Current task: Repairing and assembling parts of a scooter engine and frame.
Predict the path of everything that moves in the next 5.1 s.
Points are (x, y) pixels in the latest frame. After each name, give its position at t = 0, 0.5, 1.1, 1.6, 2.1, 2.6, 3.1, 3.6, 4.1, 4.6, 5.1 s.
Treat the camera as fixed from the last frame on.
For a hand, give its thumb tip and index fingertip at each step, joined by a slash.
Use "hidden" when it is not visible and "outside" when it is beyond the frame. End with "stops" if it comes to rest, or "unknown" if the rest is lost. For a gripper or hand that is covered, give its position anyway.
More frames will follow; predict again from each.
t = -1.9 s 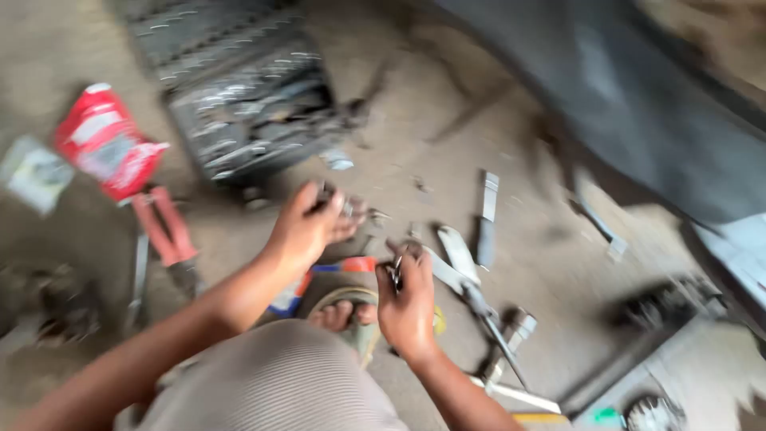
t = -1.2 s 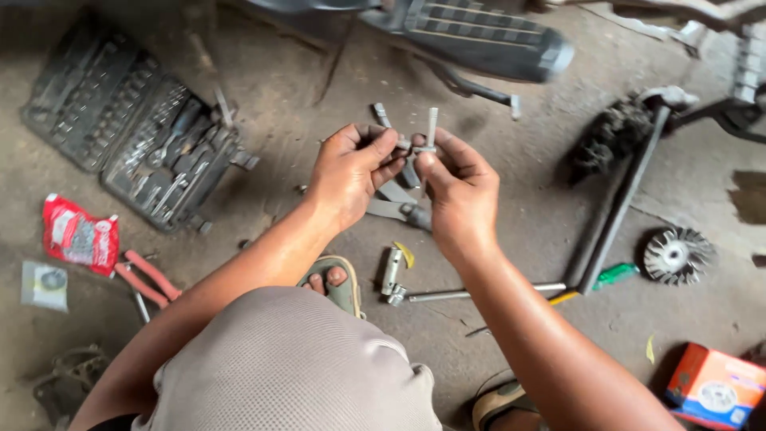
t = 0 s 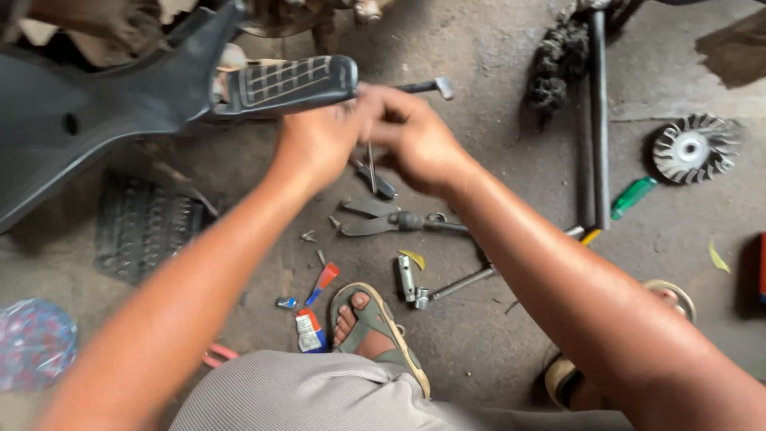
small sliding T-handle socket wrench: (370, 158) (357, 48) (340, 30) (360, 45) (386, 83) (380, 84) (385, 45) (382, 40) (386, 32) (384, 25) (381, 18)
left hand: (378, 112)/(354, 107) (324, 83)/(320, 90) (323, 87)/(319, 82) (344, 101)/(316, 88) (390, 120)/(370, 119) (367, 34)/(372, 25) (364, 78)/(352, 25) (360, 66)/(335, 24) (360, 45)/(359, 33) (374, 30)/(358, 25) (374, 25)/(349, 22)
right hand: (359, 138)/(348, 92) (372, 38)/(370, 17) (386, 29)/outside (384, 30)/(343, 17) (368, 11)/(362, 44) (356, 94)/(365, 52) (406, 16)/(371, 28) (389, 4)/(378, 21) (419, 4)/(377, 22) (389, 4)/outside (399, 10)/(361, 35)

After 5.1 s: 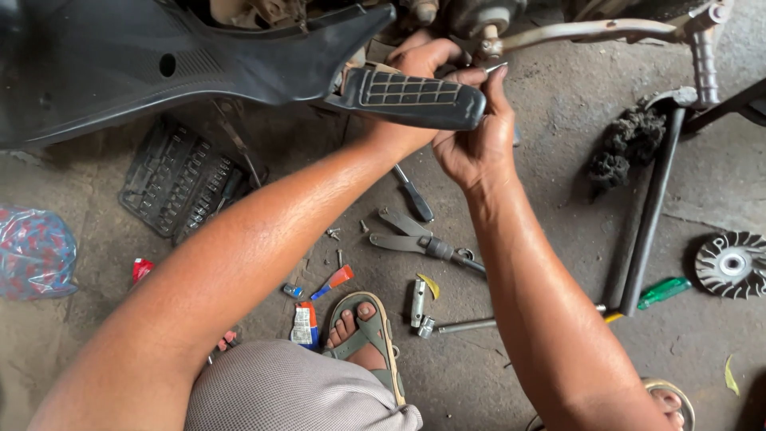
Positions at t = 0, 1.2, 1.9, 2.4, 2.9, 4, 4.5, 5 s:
small sliding T-handle socket wrench: (492, 68) hidden hidden (447, 130) (456, 127) (468, 123) (470, 107) (472, 116)
metal kick-start lever: (598, 29) (598, 29) (598, 29) (598, 29) (598, 29) (598, 29) (598, 29) (602, 10)
left hand: (486, 74)/(460, 63) (473, 76)/(458, 72) (465, 78)/(452, 75) (456, 85)/(464, 82) (455, 79)/(462, 81) (461, 95)/(460, 80) (469, 83)/(470, 71) (474, 64)/(462, 56)
right hand: (508, 66)/(467, 77) (430, 89)/(464, 66) (443, 135)/(431, 162) (428, 157)/(449, 109) (453, 161)/(471, 94) (468, 158)/(499, 109) (479, 147)/(510, 95) outside/(549, 15)

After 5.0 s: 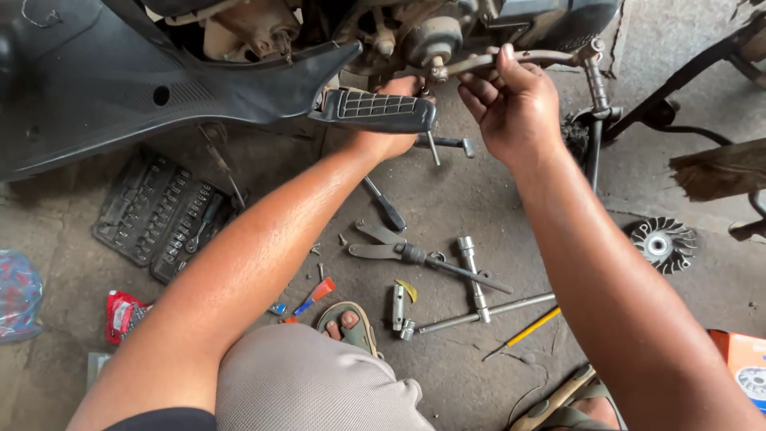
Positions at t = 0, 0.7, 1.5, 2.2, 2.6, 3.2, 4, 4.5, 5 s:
small sliding T-handle socket wrench: (431, 141) (328, 298) (384, 294) (371, 307) stops
metal kick-start lever: (527, 57) (517, 48) (517, 48) (478, 89) hidden hidden (435, 81) (459, 40) (431, 76)
Y-shaped flywheel holder tool: (413, 254) (413, 254) (407, 284) (388, 287) stops
black-handled socket driver: (381, 200) (381, 200) (377, 253) (318, 265) stops
left hand: (433, 97)/(423, 91) (329, 279)/(317, 274) (380, 276)/(371, 268) (392, 163)/(357, 164) (411, 80)/(393, 89) (376, 96)/(363, 101) (196, 92)/(170, 94) (207, 96)/(174, 92) (191, 103)/(162, 99)
right hand: (509, 43)/(489, 60) (408, 208)/(418, 200) (409, 220)/(409, 218) (498, 102)/(512, 116) (464, 92)/(474, 104) (471, 73)/(467, 77) (393, 136)/(395, 142) (495, 51)/(486, 58) (427, 107)/(432, 114)

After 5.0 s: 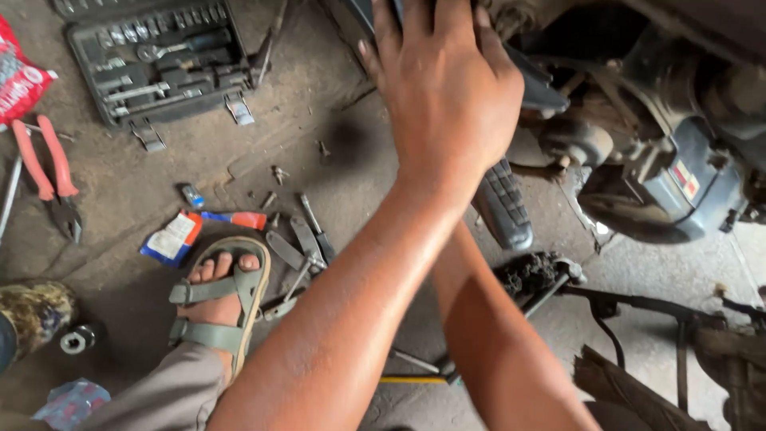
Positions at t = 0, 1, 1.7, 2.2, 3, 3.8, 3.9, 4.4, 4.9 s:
metal kick-start lever: (527, 170) (525, 166) (548, 195) (584, 198) (526, 181) (558, 216) (527, 189) (545, 205) (597, 216)
left hand: (480, 23)/outside (482, 23)/outside (496, 39)/outside (492, 29)/outside (507, 34)/outside (503, 44)/outside (509, 48)/outside (500, 51)/outside (491, 43)/outside
right hand: (501, 185)/(496, 191) (454, 202)/(461, 195) (504, 232)/(508, 226) (589, 247)/(585, 242) (434, 181)/(448, 174) (502, 262)/(536, 256) (455, 212)/(466, 203) (503, 231)/(502, 224) (569, 276)/(615, 267)

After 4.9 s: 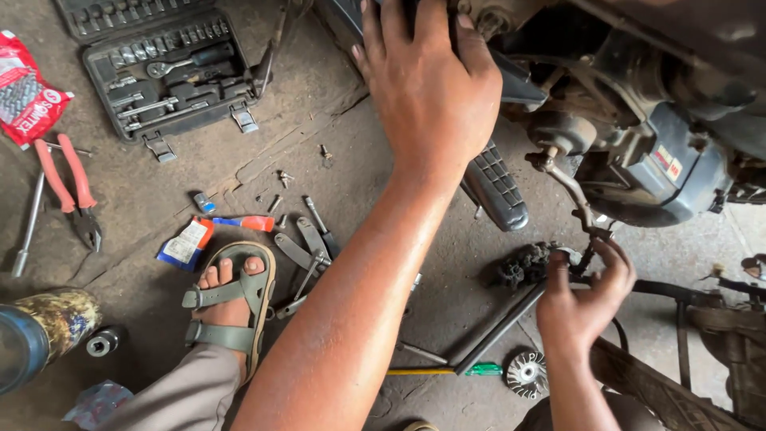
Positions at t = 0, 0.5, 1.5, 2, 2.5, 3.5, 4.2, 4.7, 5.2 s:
metal kick-start lever: (574, 192) (583, 182) (596, 200) (583, 193) (548, 183) (526, 166) (520, 164) (519, 159) (536, 160)
left hand: (459, 26)/outside (419, 21)/outside (551, 110)/(539, 90) (545, 113)/(532, 75) (540, 120)/(520, 80) (535, 105)/(534, 82) (531, 96)/(531, 88) (535, 89)/(529, 94) (547, 94)/(539, 98)
right hand: (554, 253)/(596, 241) (573, 256)/(641, 243) (506, 290)/(516, 279) (612, 271)/(585, 286) (549, 248)/(527, 265) (493, 221)/(488, 236) (446, 212)/(448, 212) (438, 208)/(440, 204) (434, 179)/(422, 199)

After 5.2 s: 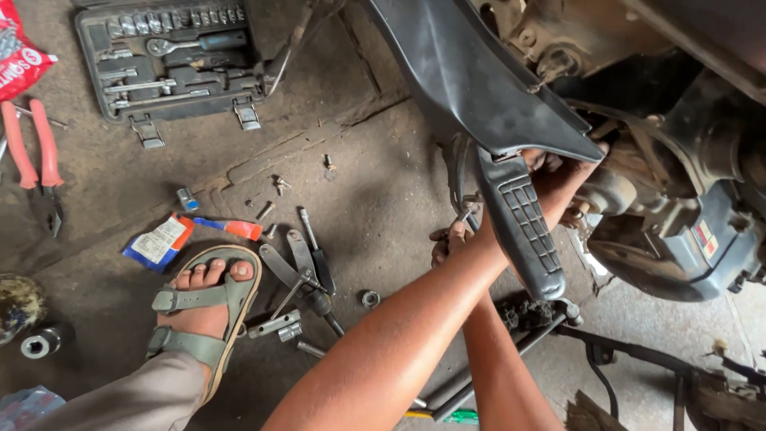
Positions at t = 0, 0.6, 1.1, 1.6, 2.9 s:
metal kick-start lever: (567, 219) (564, 217) (564, 223) (615, 259) (609, 295)
left hand: (601, 163)/(587, 162) (598, 166)/(586, 158) (604, 161)/(589, 154) (588, 161)/(576, 151) (363, 381)/(334, 360)
right hand: (456, 219)/(439, 236) (459, 217)/(438, 235) (507, 257)/(490, 264) (633, 332)/(613, 340) (644, 341)/(630, 341)

